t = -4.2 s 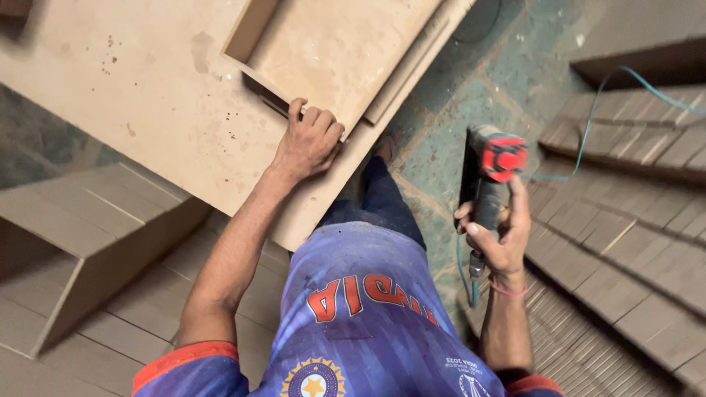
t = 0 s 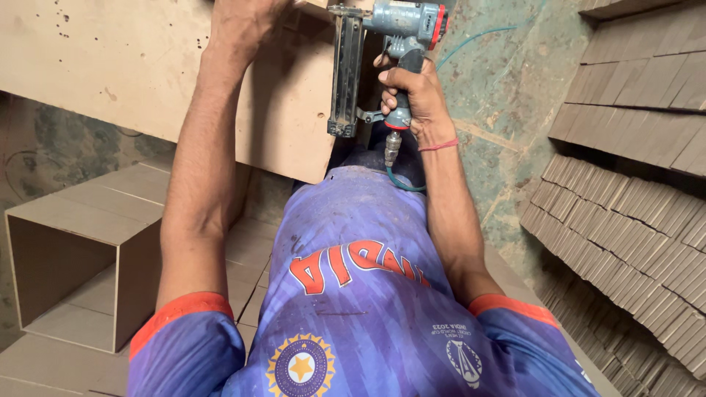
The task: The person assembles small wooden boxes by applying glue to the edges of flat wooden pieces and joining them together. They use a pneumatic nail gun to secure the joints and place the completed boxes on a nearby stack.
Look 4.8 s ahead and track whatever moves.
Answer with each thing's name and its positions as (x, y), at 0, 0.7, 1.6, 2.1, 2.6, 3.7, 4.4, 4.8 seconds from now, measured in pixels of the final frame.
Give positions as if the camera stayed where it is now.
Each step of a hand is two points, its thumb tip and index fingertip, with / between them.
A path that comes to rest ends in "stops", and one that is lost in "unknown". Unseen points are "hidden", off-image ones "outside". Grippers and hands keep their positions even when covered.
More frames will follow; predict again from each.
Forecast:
pneumatic nail gun: (388, 61) (378, 58) (347, 92) (342, 95) (336, 98) (353, 119) outside outside
right hand: (384, 74)/(379, 63) (386, 78)/(379, 57) (336, 133)/(352, 94) (334, 134)/(348, 90) (331, 139)/(345, 90) (390, 142)/(422, 81) outside outside

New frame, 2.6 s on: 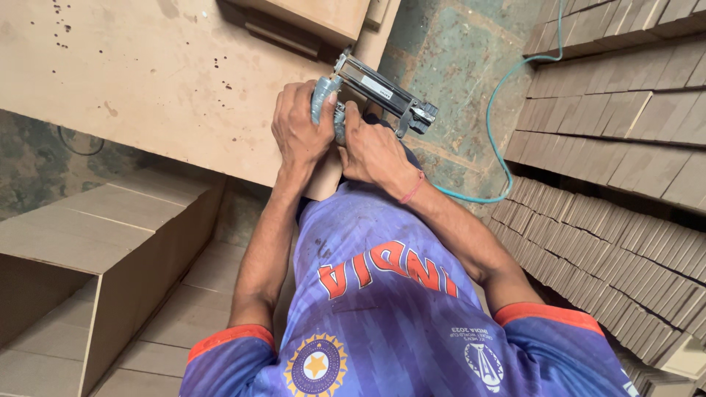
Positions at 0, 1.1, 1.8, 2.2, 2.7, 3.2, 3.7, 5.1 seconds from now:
pneumatic nail gun: (364, 101) (388, 113) outside outside outside stops
open wooden box frame: (309, 13) (309, 13) outside outside (301, 8) (147, 231) (131, 254) (133, 260)
left hand: (333, 95)/(318, 83) (321, 106)/(322, 89) (362, 140)/(350, 143) (362, 137)/(350, 137) (327, 188)/(292, 181) (217, 219)/(213, 225) (167, 234)/(181, 245) (156, 244)/(159, 243)
right hand: (344, 150)/(355, 104) (403, 142)/(427, 84) outside outside outside (207, 162)/(215, 142) (305, 173)/(289, 165) (304, 161)/(294, 157)

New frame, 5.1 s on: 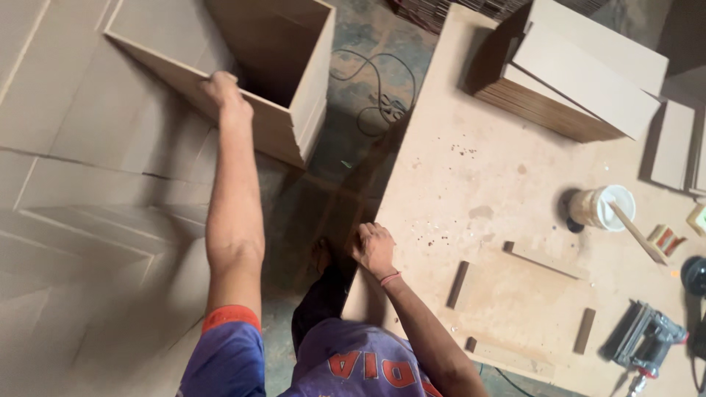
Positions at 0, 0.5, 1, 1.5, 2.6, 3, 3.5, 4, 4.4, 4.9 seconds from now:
open wooden box frame: (226, 55) outside stops
wooden glue stick: (637, 232) (637, 232) (637, 232) (637, 232) (637, 232) (637, 232) (637, 232) (637, 232) (637, 232) (638, 174)
short wooden panel: hidden outside outside outside (514, 204) (461, 217) (499, 270) (550, 309) (549, 301) (474, 233)
short wooden panel: hidden hidden hidden hidden (465, 199) (400, 200) (466, 257) (515, 292) (512, 285) (442, 222)
left hand: (225, 72)/(213, 67) (224, 58)/(221, 55) (332, 157)/(327, 161) (404, 162)/(398, 160) (463, 198)/(471, 175) (396, 187)/(414, 178) (481, 260)/(480, 229) (541, 307)/(532, 260) (523, 290)/(519, 255) (456, 237)/(447, 210)
right hand: (354, 241)/(358, 233) (394, 215)/(393, 200) (696, 127)/outside (669, 142)/(704, 144) (498, 257)/(504, 223) (470, 238)/(458, 247) (510, 251)/(534, 230) (558, 277)/(570, 258) (553, 267)/(567, 245) (618, 181)/(632, 159)

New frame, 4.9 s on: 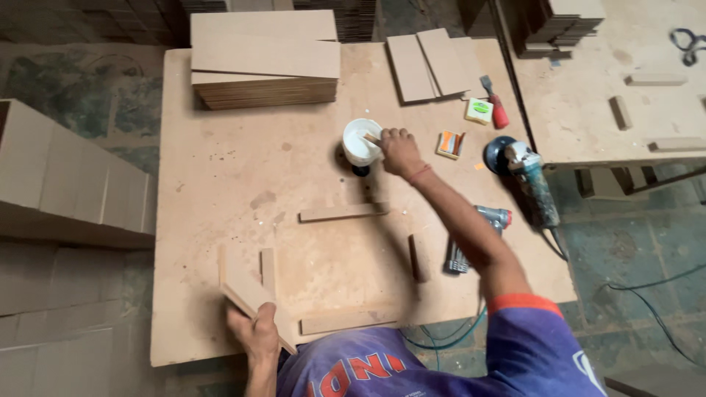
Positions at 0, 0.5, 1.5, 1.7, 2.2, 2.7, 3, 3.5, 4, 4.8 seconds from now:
wooden glue stick: (381, 143) (388, 148) (369, 190) (341, 247) (301, 293) (321, 243) (297, 334) (324, 291) (327, 235) (308, 284)
short wooden panel: (256, 298) (248, 309) (272, 288) (276, 287) (280, 293) (267, 289) (258, 286) (233, 295) (233, 296) hidden
short wooden panel: (249, 302) (245, 314) (272, 291) (278, 286) (281, 290) (274, 285) (268, 284) hidden hidden (224, 289)
left hand: (269, 305)/(252, 287) (261, 314)/(243, 295) (286, 307)/(271, 268) (291, 306)/(282, 266) (297, 313)/(300, 277) (282, 323)/(281, 271) (280, 309)/(267, 264) (259, 313)/(262, 262) (258, 314)/(267, 264) (199, 293)/(210, 252)
right hand: (384, 155)/(373, 136) (391, 147)/(392, 150) (371, 197)/(366, 198) (346, 252)/(334, 241) (311, 302)/(299, 282) (323, 262)/(317, 242) (316, 331)/(293, 314) (349, 298)/(320, 284) (353, 252)/(323, 239) (309, 296)/(304, 275)

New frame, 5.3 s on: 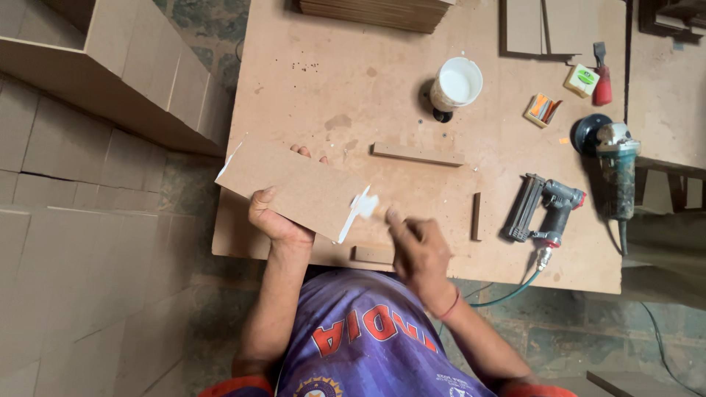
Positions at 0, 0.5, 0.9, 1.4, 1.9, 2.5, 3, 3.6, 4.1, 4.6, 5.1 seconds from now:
wooden glue stick: (386, 217) (369, 262) (401, 186) (440, 152) (408, 201) (420, 184) (419, 174) (494, 77) (486, 84) stops
short wooden panel: hidden (275, 176) (368, 170) (381, 208) hidden hidden hidden hidden (367, 181) (465, 224) (470, 220)
short wooden panel: (292, 189) (279, 169) (366, 173) (377, 210) (332, 156) (335, 156) (334, 159) (293, 172) (330, 167) (269, 185) (266, 191)
left hand: (270, 192)/(282, 145) (283, 179)/(287, 138) (387, 201)/(352, 150) (363, 222)/(372, 213) (321, 169)/(326, 163) (327, 168)/(331, 162) (325, 172)/(328, 165) (308, 193)/(303, 184) (357, 194)/(350, 191) (292, 179)/(314, 171) (266, 200)/(286, 171)
right hand: (396, 237)/(388, 215) (384, 273)/(369, 251) (376, 190)/(418, 164) (415, 165)/(425, 151) (407, 211)/(408, 190) (428, 202)/(421, 181) (422, 195)/(416, 172) (480, 81)/(470, 72) (395, 176)/(388, 163) (469, 226)/(479, 231) (472, 219)/(484, 223)

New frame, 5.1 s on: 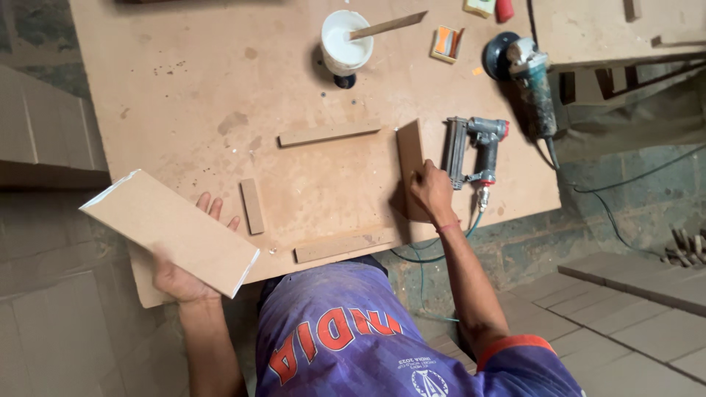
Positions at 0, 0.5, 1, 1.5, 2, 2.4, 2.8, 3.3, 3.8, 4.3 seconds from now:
short wooden panel: (414, 171) (403, 177) stops
short wooden panel: (171, 234) (251, 214) (256, 216) (249, 209) (242, 207) (248, 209) (240, 205) (242, 202) (242, 205) (249, 214)
long wooden panel: hidden hidden outside (159, 11) (289, 132) (303, 136) (307, 134) (314, 128) (310, 129) (305, 138)
left hand: (171, 247)/(191, 201) (253, 223)/(242, 201) (254, 228)/(236, 202) (255, 194)/(225, 178) (244, 176)/(227, 147) (243, 176)/(226, 146) (238, 177)/(224, 145) (236, 174)/(223, 141) (236, 177)/(226, 145) (240, 181)/(225, 152)
right hand: (412, 172)/(425, 172) (390, 138)/(417, 115) outside (245, 39)/(237, 26) (335, 131)/(334, 126) (338, 138)/(338, 133) (331, 141)/(328, 129) (402, 151)/(407, 116) (400, 152)/(393, 120) (396, 151)/(389, 123)

